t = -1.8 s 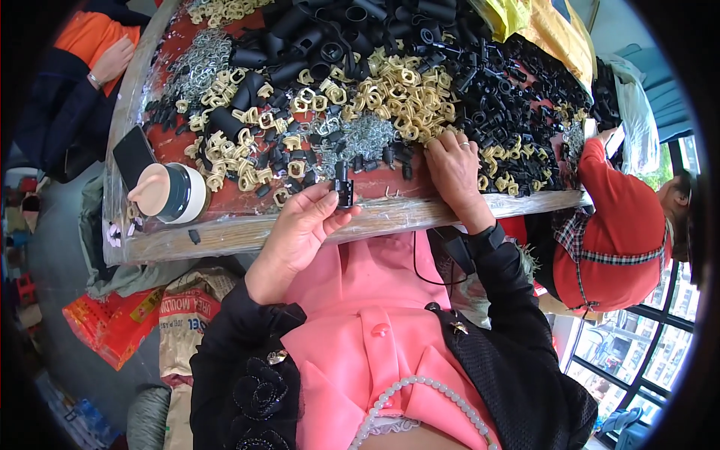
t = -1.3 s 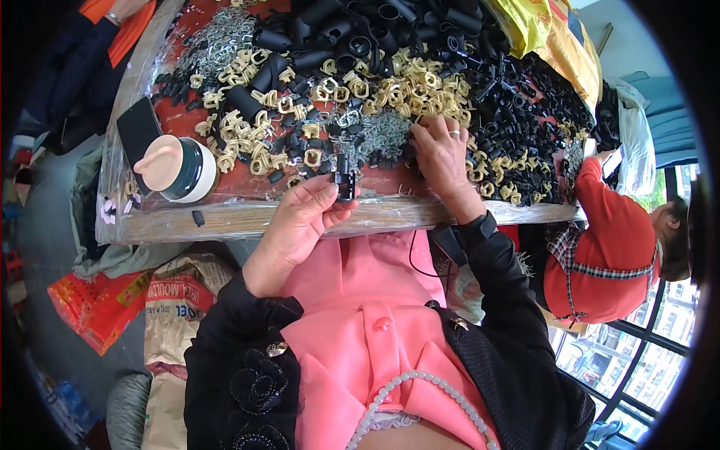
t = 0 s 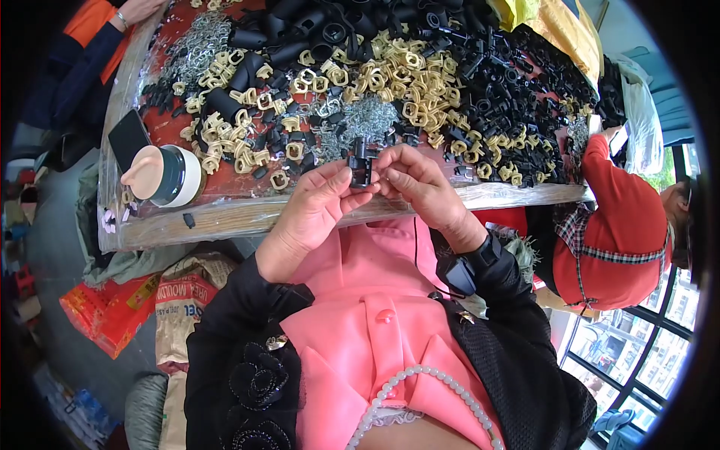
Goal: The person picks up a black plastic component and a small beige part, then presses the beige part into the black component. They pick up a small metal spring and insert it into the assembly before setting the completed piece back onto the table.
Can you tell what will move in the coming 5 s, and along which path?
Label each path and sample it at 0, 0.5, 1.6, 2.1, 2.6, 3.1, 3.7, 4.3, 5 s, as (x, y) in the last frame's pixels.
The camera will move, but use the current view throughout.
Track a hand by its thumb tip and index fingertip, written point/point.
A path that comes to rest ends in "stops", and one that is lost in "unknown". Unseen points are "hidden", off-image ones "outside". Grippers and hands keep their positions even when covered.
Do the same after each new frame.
black plastic valve core: (360, 165) (362, 172) (381, 184) (373, 176) (386, 178) (382, 187) (368, 174) (363, 172) (357, 169)
small metal wire spring: (376, 171) (386, 183) hidden (384, 172) hidden hidden hidden hidden hidden
left hand: (345, 171)/(365, 166) (346, 179)/(365, 173) (371, 193)/(378, 163) (363, 185)/(372, 163) (373, 190)/(387, 176) (377, 199)/(387, 189) (355, 180)/(366, 174) unknown
right hand: (387, 175)/(379, 168) (399, 184)/(399, 173) (389, 184)/(388, 168) (396, 181)/(398, 169) (392, 200)/(392, 192) (388, 206)/(391, 200) (438, 161)/(437, 149) (418, 165)/(420, 151) (400, 176)/(400, 164)

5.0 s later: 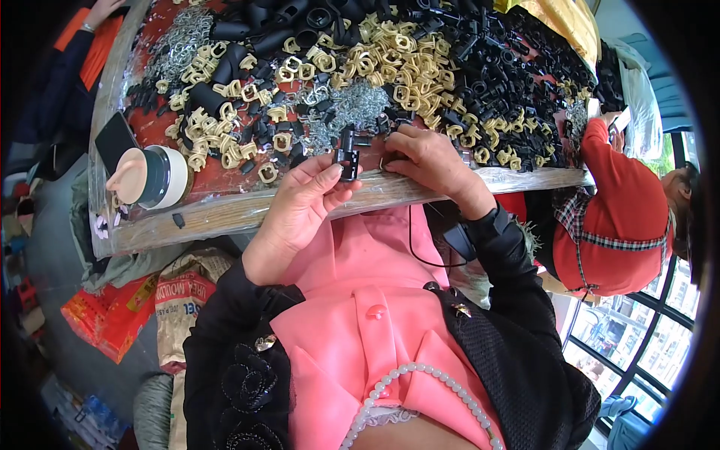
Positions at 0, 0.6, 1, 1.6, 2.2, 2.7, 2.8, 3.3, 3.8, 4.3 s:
black plastic valve core: (347, 157) (348, 157) (358, 153) (360, 165) (347, 154) (363, 160) stops
small metal wire spring: hidden hidden (399, 147) (369, 160) (358, 163) (384, 169) (375, 174) hidden hidden hidden
left hand: (333, 167)/(343, 161) (331, 167)/(344, 160) (343, 166)/(354, 155) (346, 178)/(353, 164) (338, 168)/(344, 152) (347, 172)/(356, 156) (351, 174)/(364, 159) (347, 176)/(353, 168) (354, 178)/(361, 169) (352, 181)/(360, 172)
right hand: (393, 163)/(393, 150) (397, 155)/(400, 149) (404, 150)/(407, 147) (370, 167)/(375, 166) (370, 162)/(372, 163) (395, 164)/(395, 167) (390, 172)/(390, 169) (377, 196)/(384, 185) stops

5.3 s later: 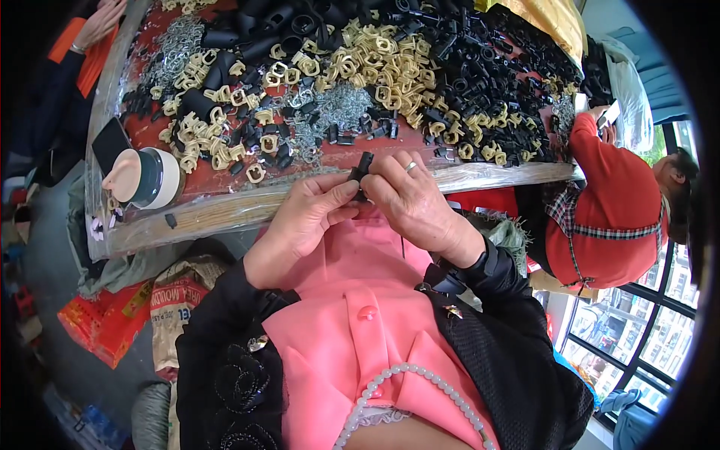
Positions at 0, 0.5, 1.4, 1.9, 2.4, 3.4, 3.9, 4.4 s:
black plastic valve core: (361, 172) (353, 173) (351, 166) (349, 162) (345, 163) (354, 166) (275, 171) (277, 170)
small beige plastic clip: hidden hidden (413, 139) (369, 158) (362, 174) (352, 173) (276, 176) (277, 180)
right hand: (381, 194)/(372, 185) (394, 163)/(394, 146) (415, 144)/(421, 136) (377, 156)/(366, 150) (367, 170)/(366, 162) (365, 173)/(368, 153) (322, 112)/(321, 104) (314, 117)/(310, 103)

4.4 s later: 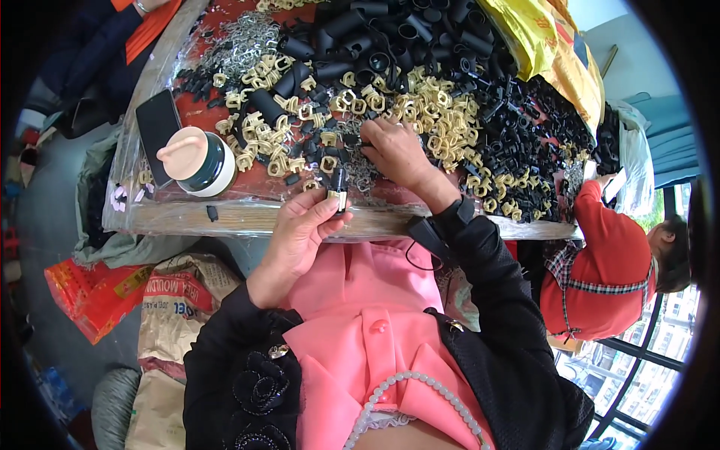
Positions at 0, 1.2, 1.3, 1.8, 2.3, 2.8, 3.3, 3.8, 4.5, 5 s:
black plastic valve core: (338, 191) (386, 208) (386, 210) (370, 211) (375, 202) (344, 210) (340, 220) (339, 223) (350, 220) (367, 212)
small beige plastic clip: (336, 200) hidden hidden hidden hidden hidden hidden hidden hidden (359, 217)
left hand: (332, 201)/(340, 195) (374, 203)/(386, 200) (372, 205)/(383, 204) (365, 206)/(378, 204) (362, 203)/(370, 196) (343, 221)/(341, 196) (339, 229)/(338, 211) (336, 230)/(337, 209) (341, 225)/(346, 203) (353, 219)/(363, 197)
right hand: (369, 149)/(369, 135) (390, 208)/(392, 188) (388, 211)/(390, 189) (378, 224)/(381, 199) (391, 231)/(399, 197) (430, 218)/(436, 197) (428, 221)/(430, 203) (433, 226)/(431, 210) (437, 225)/(435, 211) (436, 221)/(437, 208)

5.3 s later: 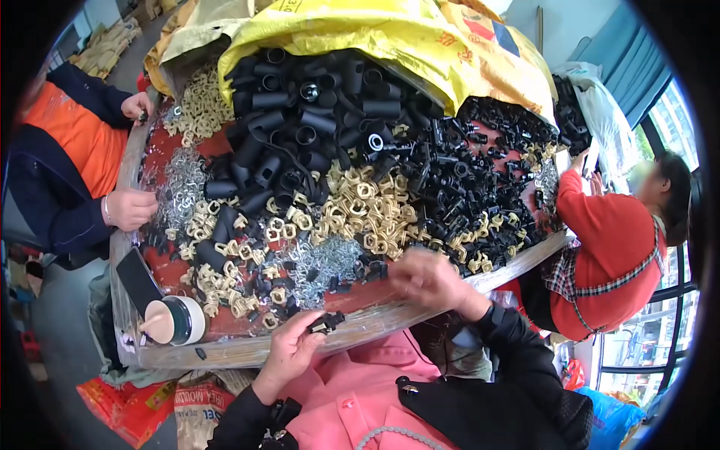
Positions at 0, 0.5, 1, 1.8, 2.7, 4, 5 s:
black plastic valve core: (327, 323) (331, 323) (314, 311) (416, 361) (382, 362) (372, 339) (384, 336)
small beige plastic clip: (319, 327) (325, 328) (359, 341) (415, 359) hidden hidden hidden
black tubular housing with handle: hidden (386, 118) (407, 246) (457, 371) (412, 362) (396, 358) (401, 348)
left hand: (317, 332)/(319, 313) (326, 333)/(325, 312) (312, 322)/(315, 303) (414, 362)/(415, 349) (386, 361)/(389, 350) (378, 353)/(364, 312) (383, 346)/(362, 310)
right hand: (399, 281)/(397, 268) (386, 133)/(390, 108) (409, 252)/(408, 228) (454, 387)/(447, 367) (415, 374)/(401, 345) (398, 395)/(386, 317) (422, 347)/(381, 318)

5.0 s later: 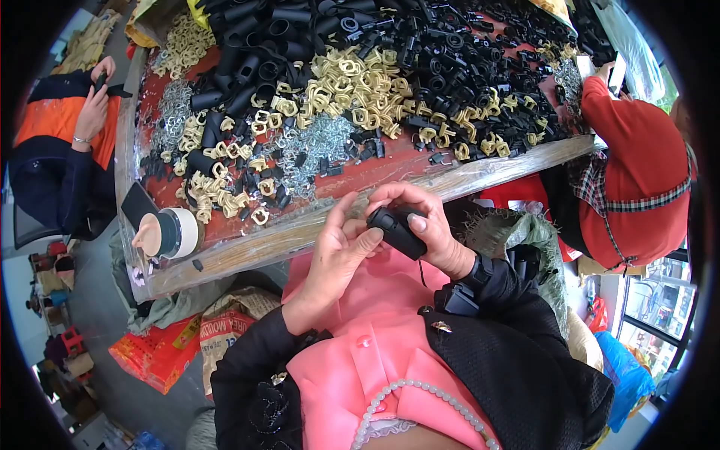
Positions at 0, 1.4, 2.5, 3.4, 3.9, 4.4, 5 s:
black tubular housing with handle: (399, 233) (492, 267) hidden hidden hidden hidden hidden
black plastic valve core: hidden hidden (413, 137) (405, 166) (325, 179) (321, 186) (346, 172)
left hand: (377, 229)/(357, 194) (369, 204)/(368, 179) (364, 210)/(365, 193) (391, 162)/(386, 147) (327, 196)/(327, 173) (336, 204)/(336, 188) (362, 179)/(359, 178)
right hand: (417, 224)/(374, 197) (498, 278)/(482, 264) (421, 145)/(417, 125) (409, 166)/(405, 155) (394, 149)/(391, 141) (385, 145)/(386, 141) (368, 175)/(368, 182)

